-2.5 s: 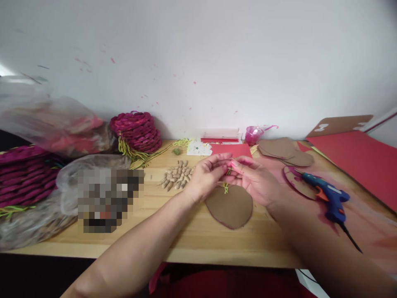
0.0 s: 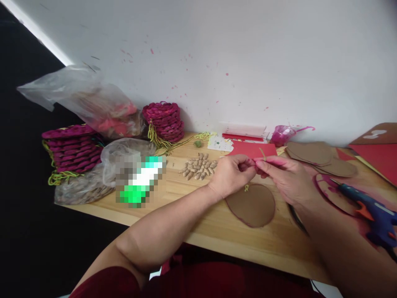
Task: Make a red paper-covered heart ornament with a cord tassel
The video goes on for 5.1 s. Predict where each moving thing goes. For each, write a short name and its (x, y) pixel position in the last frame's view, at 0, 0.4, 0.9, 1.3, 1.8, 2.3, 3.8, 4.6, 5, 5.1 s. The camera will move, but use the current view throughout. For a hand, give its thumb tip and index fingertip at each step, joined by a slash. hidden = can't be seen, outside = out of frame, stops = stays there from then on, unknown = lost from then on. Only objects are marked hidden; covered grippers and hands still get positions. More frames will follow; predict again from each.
bundle of yellow-green cords: (247, 184) (250, 181) (246, 179) (248, 177) (250, 180) (251, 178) (251, 178) (254, 178) (254, 182) (254, 182)
left hand: (257, 169)/(255, 173) (259, 167)/(254, 172) (254, 159)/(250, 162) (266, 162)/(253, 164) (265, 162)/(252, 167) (255, 166)/(247, 169) (259, 166)/(250, 169) (263, 171)/(254, 175) (270, 174)/(256, 173) (269, 173)/(257, 174)
right hand: (256, 162)/(253, 161) (261, 157)/(260, 162) (257, 162)/(254, 167) (251, 170)/(247, 172) (258, 163)/(260, 164) (268, 155)/(270, 157) (253, 166)/(252, 166) (265, 158)/(265, 161) stops

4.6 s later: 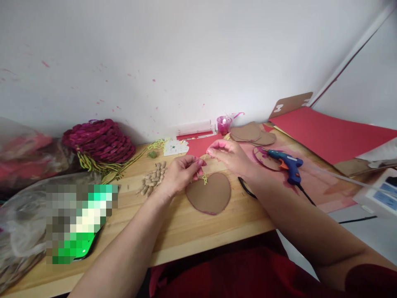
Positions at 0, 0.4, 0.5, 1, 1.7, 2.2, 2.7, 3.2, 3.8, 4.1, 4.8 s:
bundle of yellow-green cords: (204, 171) (204, 175) (204, 174) (200, 169) (200, 169) (200, 167) (198, 165) (200, 167) (201, 171) stops
left hand: (208, 162)/(205, 167) (212, 164)/(205, 165) (211, 163)/(206, 166) (198, 154)/(196, 153) (190, 151)/(189, 149) (193, 151)/(189, 151) (194, 150)/(189, 152) (195, 150)/(190, 153) (198, 155)/(197, 155) (207, 162)/(203, 163) (202, 158)/(198, 157)
right hand: (207, 150)/(209, 153) (207, 148)/(210, 151) (207, 149)/(209, 152) (205, 151)/(205, 153) (199, 164)/(197, 169) (204, 159)/(201, 160) (208, 155)/(204, 158) (202, 161)/(201, 163) (205, 153)/(208, 155) (212, 144)/(217, 148) (204, 151)/(206, 157)

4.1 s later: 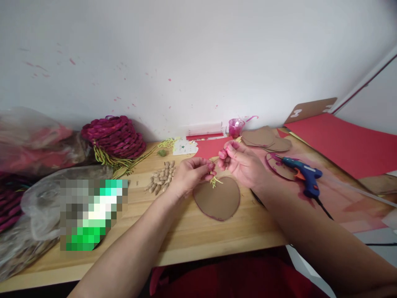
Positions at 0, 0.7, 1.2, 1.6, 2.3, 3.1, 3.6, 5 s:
bundle of yellow-green cords: (215, 177) (212, 176) (208, 171) (213, 175) (215, 175) (214, 174) (212, 172) (212, 177)
left hand: (219, 166)/(214, 166) (214, 161)/(209, 159) (207, 156)/(207, 156) (217, 164)/(213, 164) (221, 162)/(215, 162) (221, 163)/(216, 166) (206, 154)/(202, 156) (213, 164)/(215, 164)
right hand: (226, 147)/(230, 152) (216, 154)/(217, 160) (204, 170)/(206, 181) (207, 171)/(206, 175) (215, 153)/(219, 158) (215, 153)/(221, 160) (217, 158)/(212, 155) (216, 158)/(209, 155)

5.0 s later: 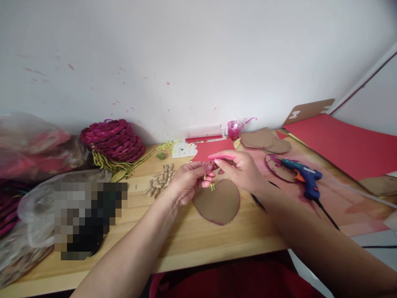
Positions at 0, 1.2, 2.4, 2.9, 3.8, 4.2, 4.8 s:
left hand: (212, 167)/(214, 167) (207, 161)/(207, 163) (205, 158)/(202, 160) (206, 159)/(202, 162) (210, 167)/(206, 171) (217, 169)/(212, 171) (205, 161)/(203, 164)
right hand: (215, 161)/(208, 158) (208, 171)/(205, 171) (211, 176)/(210, 177) (210, 179)/(208, 182) (218, 161)/(218, 162) (213, 163)/(216, 164) (209, 165)/(211, 170)

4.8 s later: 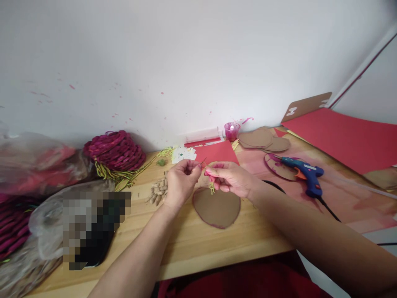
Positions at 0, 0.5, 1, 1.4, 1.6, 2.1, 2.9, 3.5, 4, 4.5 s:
left hand: (202, 166)/(200, 169) (204, 169)/(201, 173) (216, 175)/(210, 179) (215, 173)/(209, 177) (213, 173)/(208, 178) (217, 174)/(211, 176) (212, 170)/(208, 174) (213, 177)/(215, 179) (201, 167)/(201, 167) (201, 170)/(199, 173)
right hand: (205, 169)/(208, 174) (207, 167)/(208, 169) (209, 167)/(208, 169) (210, 164)/(210, 166) (208, 165)/(209, 167) (209, 165)/(209, 167) (209, 164)/(210, 166) (209, 164)/(211, 166) (206, 176)/(210, 177) (205, 172)/(206, 175)

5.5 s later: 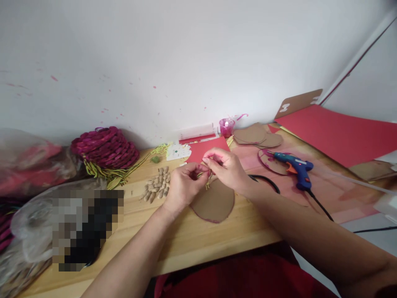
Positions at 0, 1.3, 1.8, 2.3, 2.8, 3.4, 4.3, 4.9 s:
left hand: (210, 173)/(210, 173) (201, 173)/(204, 178) (205, 171)/(207, 173) (200, 167)/(202, 167) (193, 166)/(196, 168) (201, 175)/(202, 178) (205, 173)/(207, 172) (194, 167)/(196, 169)
right hand: (203, 160)/(204, 162) (204, 163)/(206, 165) (204, 160)/(205, 163) (201, 168)/(206, 167) (201, 173)/(203, 174) (204, 166)/(204, 169) (205, 167)/(208, 164) (202, 171)/(205, 173)

